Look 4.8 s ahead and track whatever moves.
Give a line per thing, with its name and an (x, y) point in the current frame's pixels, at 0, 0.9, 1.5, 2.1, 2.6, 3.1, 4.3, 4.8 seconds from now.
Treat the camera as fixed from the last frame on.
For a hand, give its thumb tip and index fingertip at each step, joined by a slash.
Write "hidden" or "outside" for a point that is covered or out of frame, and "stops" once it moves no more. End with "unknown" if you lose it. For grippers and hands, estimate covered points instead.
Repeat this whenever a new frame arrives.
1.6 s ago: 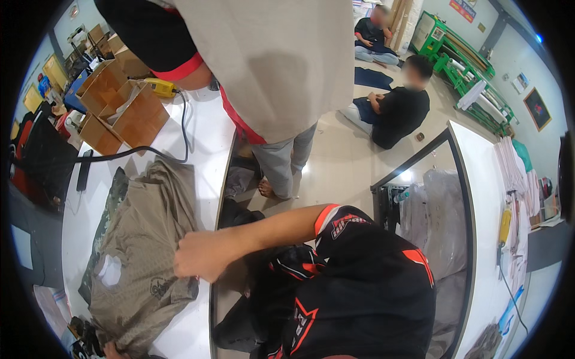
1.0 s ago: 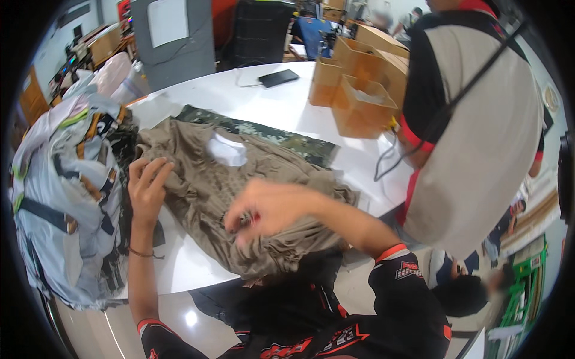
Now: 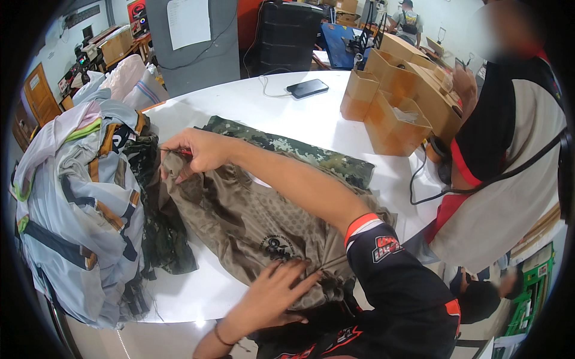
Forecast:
olive hexagon-print T-shirt stack: (265, 220) (271, 224) (280, 205) (253, 158) (265, 209) (260, 195) (270, 195) (275, 202)
red-handled thread snips: (182, 152) (208, 88) (277, 32) (421, 51) (320, 129) (315, 120) hidden (331, 131)
left hand: (302, 313)/(321, 274) (269, 258)/(247, 242) (258, 251)/(252, 255) (41, 252)/(34, 212) (191, 193)/(187, 184) (187, 173)/(179, 165) (69, 208)/(52, 182) (185, 185)/(180, 174)
right hand: (179, 187)/(166, 173) (179, 111)/(183, 95) (243, 29)/(251, 19) (377, 23)/(391, 17) (318, 139)/(325, 133) (314, 129)/(322, 124) (399, 67)/(404, 65) (324, 139)/(337, 138)

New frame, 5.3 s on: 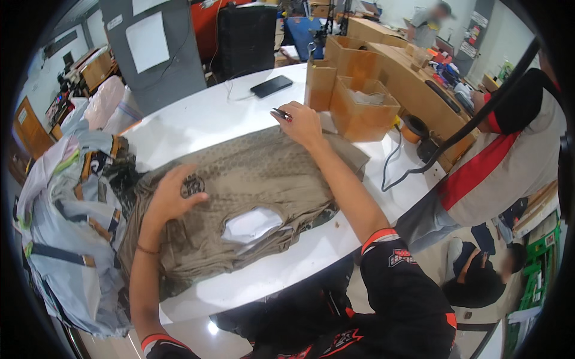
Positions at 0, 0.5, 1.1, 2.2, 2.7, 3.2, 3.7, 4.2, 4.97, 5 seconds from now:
olive hexagon-print T-shirt stack: (243, 193) (243, 193) (234, 201) (239, 204) (234, 204) (237, 200) stops
red-handled thread snips: (283, 114) (298, 153) (302, 185) (303, 226) (302, 218) (297, 211) (292, 215) (293, 203) (284, 217) (284, 216)
left hand: (201, 197)/(194, 165) (210, 218)/(208, 199) (279, 249)/(274, 241) (284, 243)/(281, 239) (272, 234)/(268, 238) (260, 225)/(259, 231) (256, 225)/(256, 230) (268, 235)/(266, 240) (276, 241)/(270, 244) (275, 241)/(270, 245)
right hand: (278, 116)/(283, 110) (281, 154)/(282, 157) (282, 191)/(288, 201) (305, 234)/(293, 227) (306, 214)/(294, 212) (299, 208)/(288, 203) (287, 223)/(280, 213) (282, 209)/(278, 195) (282, 209)/(302, 226) (281, 210)/(301, 226)

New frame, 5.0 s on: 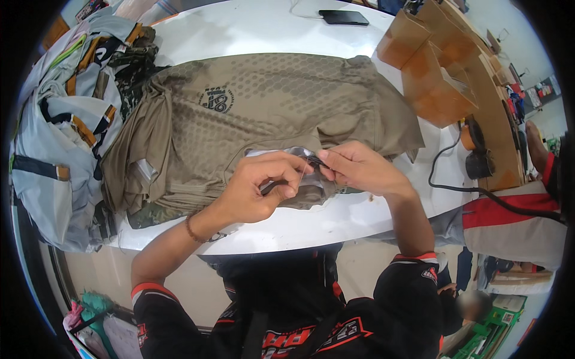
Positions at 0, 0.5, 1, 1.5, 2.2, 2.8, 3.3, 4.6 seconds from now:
olive hexagon-print T-shirt stack: (261, 120) (282, 118) (253, 123) (244, 126) (235, 128) stops
red-handled thread snips: (318, 162) (345, 139) (340, 144) (341, 143) (341, 156) (339, 162) (284, 151) (258, 180)
left hand: (298, 190)/(289, 192) (281, 231)/(287, 235) (278, 273)/(296, 260) (235, 165)/(221, 164) (177, 163)/(191, 161) (218, 192)/(215, 184) (241, 185)/(243, 180) (225, 177)/(227, 178)
right hand: (318, 154)/(333, 181) (320, 150)/(333, 145) (319, 143)/(326, 129) (330, 145)/(329, 129) (337, 161)/(339, 150) (319, 164)/(320, 151) (265, 155)/(264, 160) (249, 190)/(261, 178)

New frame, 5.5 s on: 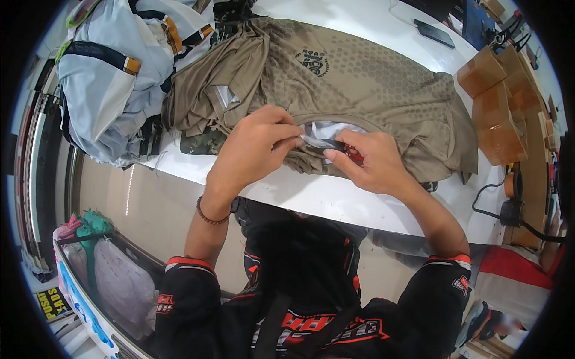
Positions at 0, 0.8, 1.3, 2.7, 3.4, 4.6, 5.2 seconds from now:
olive hexagon-print T-shirt stack: (319, 94) (321, 93) (320, 92) (367, 104) (365, 103) (373, 103) (366, 99)
red-handled thread snips: (343, 148) (317, 151) (332, 145) (318, 148) (312, 161) (316, 151) (313, 149)
left hand: (295, 140)/(302, 129) (291, 148)/(289, 147) (267, 156)/(262, 159) (292, 173)/(288, 167) (291, 169)/(286, 165) (161, 148)/(157, 142) (289, 87)/(289, 82)
right hand: (330, 157)/(338, 149) (314, 160)/(331, 152) (316, 154)/(328, 145) (314, 161)/(329, 149) (317, 171)/(326, 156) (310, 165)/(319, 152) (310, 163)/(315, 146)

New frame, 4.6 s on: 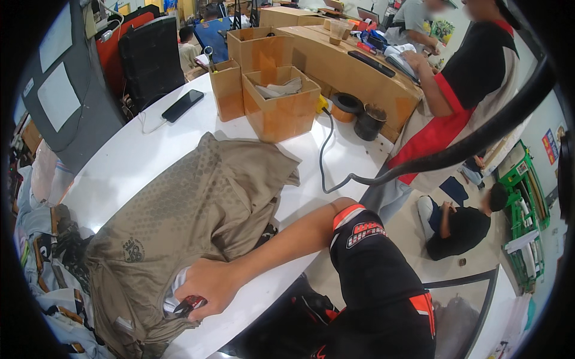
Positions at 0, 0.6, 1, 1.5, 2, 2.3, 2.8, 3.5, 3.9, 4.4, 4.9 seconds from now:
olive hexagon-print T-shirt stack: (180, 238) (179, 233) (186, 225) (178, 240) (153, 278) (153, 280) (149, 272) (154, 258) (156, 256) (162, 252) (151, 257)
red-handled thread snips: (190, 305) (190, 303) (190, 300) (203, 292) (204, 274) (187, 278) (198, 289) (204, 280) (197, 271) (217, 213) (215, 221)
left hand: outside (143, 278)/(139, 275) (145, 280)/(141, 276) (144, 276)/(135, 264) (162, 310)/(156, 298) (201, 312)/(188, 302) (176, 295)/(174, 295) (164, 290)/(162, 287) (154, 286)/(149, 284) (168, 279)/(157, 277) (169, 279)/(155, 268)
right hand: (196, 317)/(192, 303) (198, 312)/(189, 299) (197, 309)/(188, 296) (206, 306)/(200, 292) (192, 292)/(194, 285) (187, 289)/(189, 286) (201, 298)/(199, 291) (195, 291)/(196, 281) (194, 283)/(189, 267) (214, 222)/(219, 210) (215, 232)/(210, 222)

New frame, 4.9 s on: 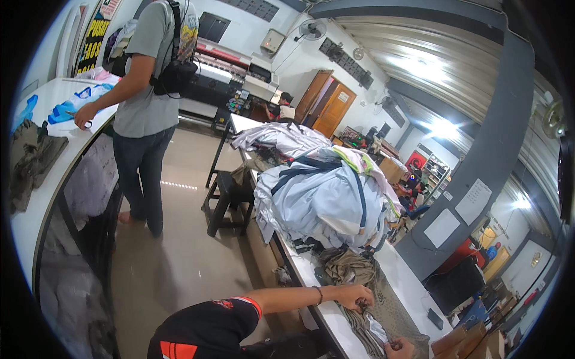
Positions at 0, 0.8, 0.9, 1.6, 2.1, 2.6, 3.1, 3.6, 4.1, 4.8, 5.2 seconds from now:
olive hexagon-print T-shirt stack: (377, 305) (374, 311) (372, 309) (362, 313) (380, 311) (382, 318) (382, 318) (377, 314) (375, 309) stops
red-handled thread snips: (394, 345) (401, 349) (401, 350) (404, 352) (407, 346) (405, 349) (408, 344) (407, 351) (406, 349) (384, 325) (371, 311)
left hand: (359, 313)/(370, 306) (372, 313)/(374, 310) (373, 314)/(373, 310) (367, 298)/(368, 299) (363, 310)/(374, 304) (362, 308)/(364, 307) (360, 299)/(364, 297) (355, 305)/(365, 299) (361, 308)/(367, 303) (361, 302)/(361, 302) (365, 299)/(361, 302)
right hand: (387, 345)/(392, 342) (397, 351)/(395, 347) (395, 353)/(395, 350) (397, 351)/(400, 352) (401, 342)/(398, 343) (395, 348)/(397, 341) (402, 339)/(400, 338) (400, 345)/(405, 340) (398, 346)/(401, 342) (417, 320)/(408, 325) (369, 312)/(370, 314)

